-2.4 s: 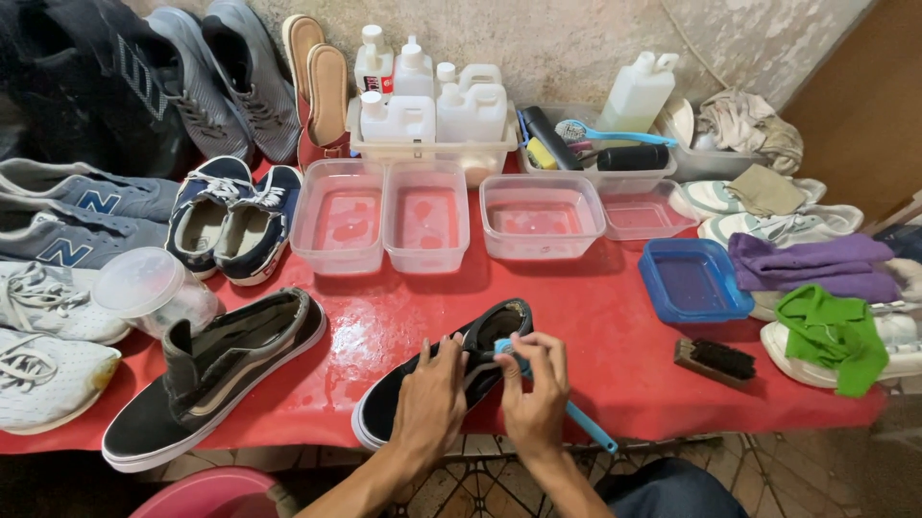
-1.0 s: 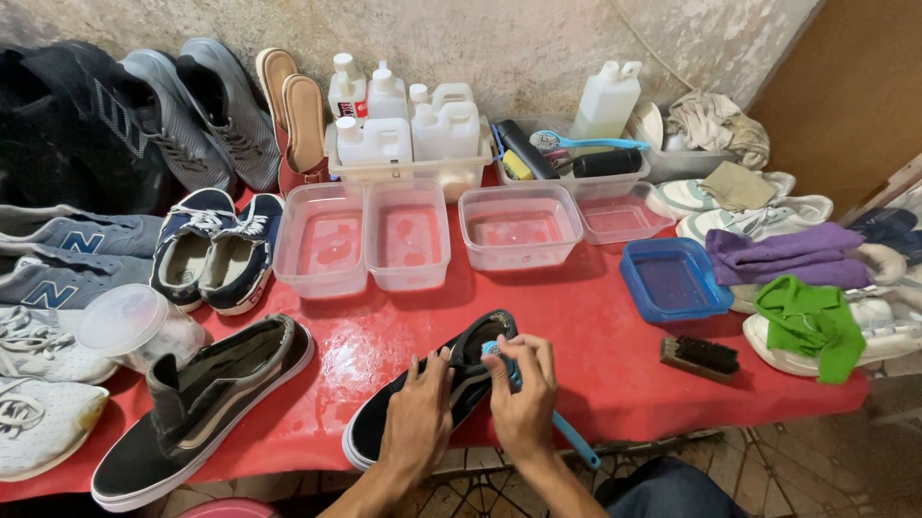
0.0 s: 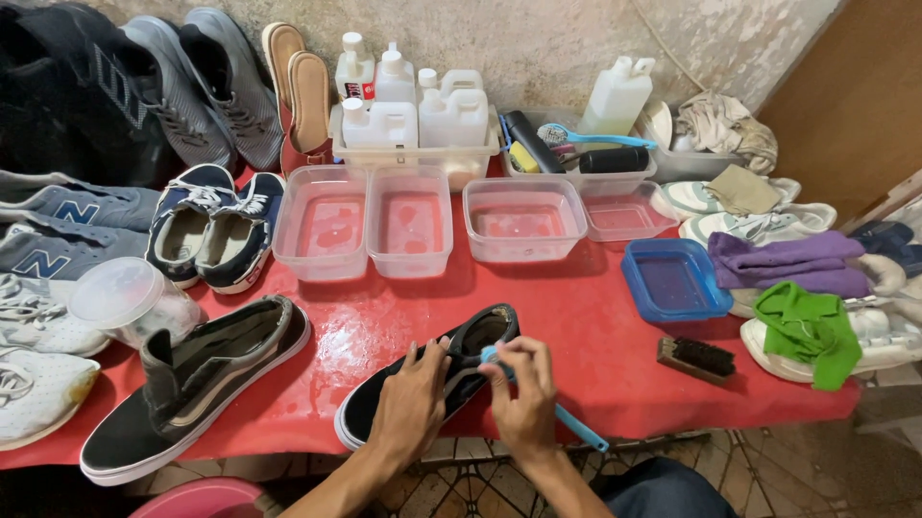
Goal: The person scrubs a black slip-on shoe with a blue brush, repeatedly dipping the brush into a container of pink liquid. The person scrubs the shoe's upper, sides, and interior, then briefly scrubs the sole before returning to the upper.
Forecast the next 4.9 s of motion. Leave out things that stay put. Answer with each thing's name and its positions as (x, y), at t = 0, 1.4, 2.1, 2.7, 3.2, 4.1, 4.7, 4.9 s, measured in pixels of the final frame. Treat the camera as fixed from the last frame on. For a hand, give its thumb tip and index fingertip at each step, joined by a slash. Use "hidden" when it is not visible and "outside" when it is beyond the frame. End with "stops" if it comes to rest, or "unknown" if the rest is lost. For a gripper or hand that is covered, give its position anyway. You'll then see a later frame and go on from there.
blue long-handled brush: (543, 399) (580, 381) (568, 390) (565, 402) (535, 434) (574, 383) (570, 393) (561, 401)
left hand: (448, 359)/(452, 346) (446, 380)/(446, 342) (437, 373)/(449, 341) (429, 374)/(448, 344) (433, 378)/(448, 343) (435, 366)/(445, 346) stops
right hand: (486, 364)/(495, 354) (528, 343)/(535, 334) (535, 344)/(531, 339) (524, 359)/(527, 351) (469, 414)/(471, 396) (541, 322)/(543, 327) (522, 350)/(524, 344) (509, 360)/(514, 352)

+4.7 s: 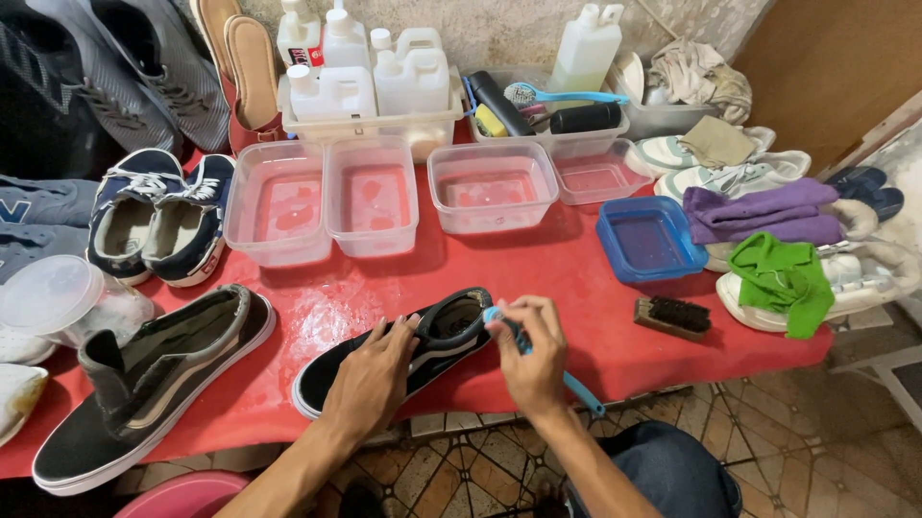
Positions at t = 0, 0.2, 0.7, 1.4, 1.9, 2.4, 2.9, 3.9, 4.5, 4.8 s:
black sneaker with white stripe: (398, 355) (398, 354) (398, 354) (412, 350) (417, 350) (418, 343) (418, 334) (419, 328) (425, 326) (430, 318)
blue long-handled brush: (545, 361) (535, 370) (547, 357) (593, 333) (574, 337) (561, 338) (540, 338) (539, 183) (541, 172) (545, 192)
left hand: (412, 347)/(418, 321) (410, 347)/(417, 319) (409, 347)/(417, 319) (412, 327)/(403, 342) (409, 301)/(392, 326) (435, 303)/(411, 316) (457, 365)/(464, 282) (476, 348)/(479, 276) (478, 342)/(481, 271) (476, 321)/(481, 268)
right hand: (493, 321)/(497, 315) (480, 333)/(486, 324) (494, 311)/(505, 301) (612, 274)/(608, 267) (527, 293)/(544, 272) (497, 323)/(509, 270) (498, 315)/(524, 263) (535, 182)/(526, 195) (550, 172)/(520, 163) (553, 201)/(533, 193)

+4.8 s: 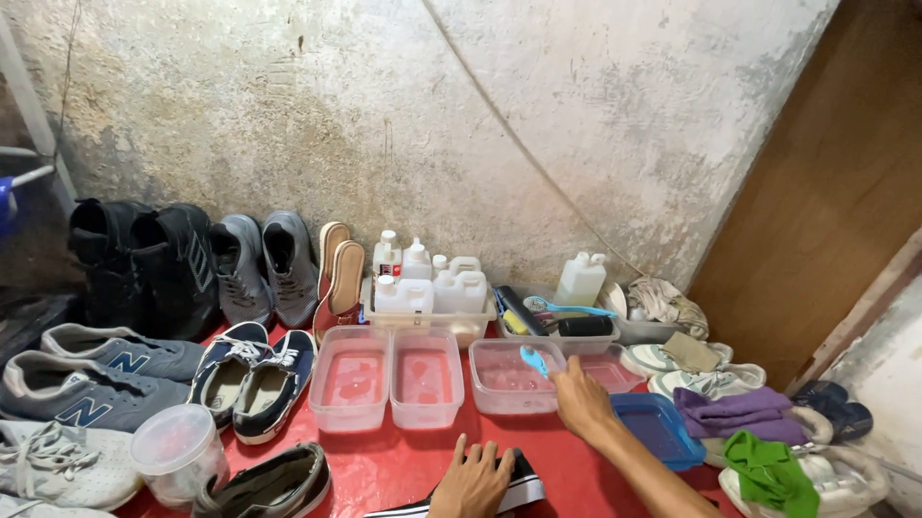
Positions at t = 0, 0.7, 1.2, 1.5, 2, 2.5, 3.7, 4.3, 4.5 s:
black sneaker with white stripe: (461, 496) (461, 497) (460, 503) (486, 466) (455, 466) outside outside outside outside
blue long-handled brush: (562, 383) (552, 395) (636, 420) (681, 443) (689, 430) (645, 480) hidden outside outside
left hand: (505, 503)/(510, 447) outside/(513, 447) outside/(507, 443) (509, 494)/(504, 415) (485, 516)/(454, 410) outside/(493, 464) outside outside outside
right hand: (570, 391)/(552, 383) (566, 399)/(539, 383) (628, 417)/(621, 406) (674, 437)/(671, 434) (697, 431)/(677, 421) (658, 496)/(624, 466) unknown

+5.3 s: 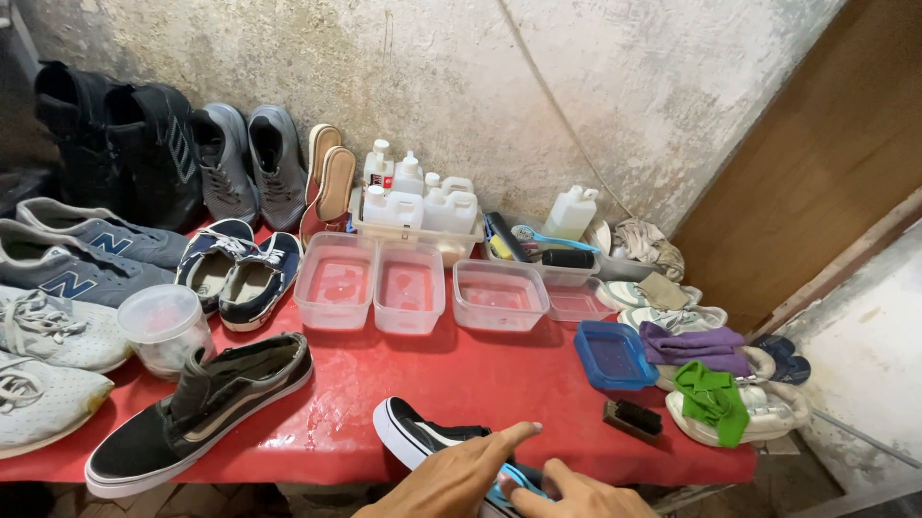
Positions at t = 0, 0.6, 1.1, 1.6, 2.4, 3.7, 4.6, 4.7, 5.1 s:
black sneaker with white stripe: (449, 455) (449, 452) (441, 449) (435, 452) (426, 434) (439, 414) stops
blue long-handled brush: (545, 499) (547, 491) (541, 493) (534, 495) (516, 438) (581, 401) (588, 397) (591, 400) (580, 415)
left hand: (478, 496)/(532, 425) (460, 494)/(516, 417) (459, 482)/(488, 437) (453, 507)/(481, 427) (444, 476)/(435, 399) (497, 454)/(509, 373) (494, 456)/(510, 381) stops
right hand: (519, 505)/(536, 493) (545, 514)/(522, 481) unknown

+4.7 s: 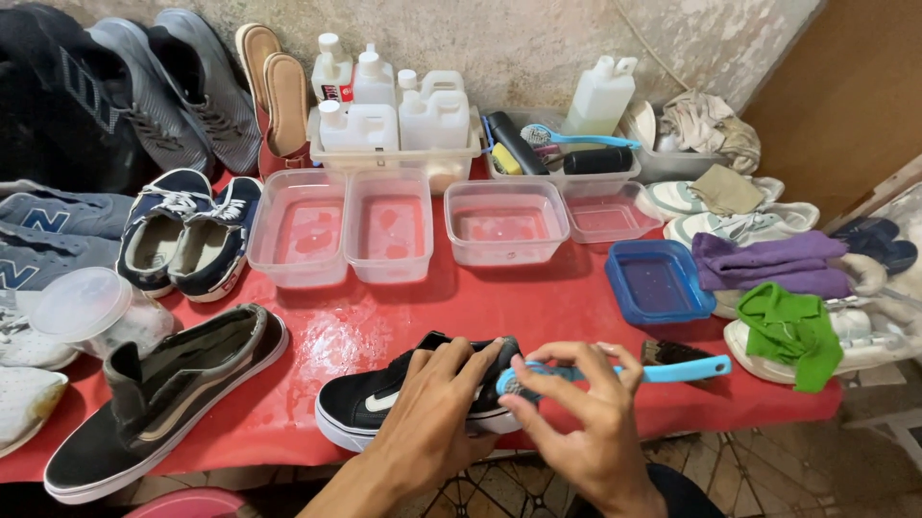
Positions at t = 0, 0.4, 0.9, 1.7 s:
blue long-handled brush: (614, 374) (598, 395) stops
left hand: (501, 430)/(510, 344) (496, 436)/(510, 349) (498, 442)/(508, 348) (494, 454)/(505, 355)
right hand: (498, 400)/(505, 377) (481, 420)/(486, 395) (488, 420)/(494, 397) (504, 405)/(509, 378)

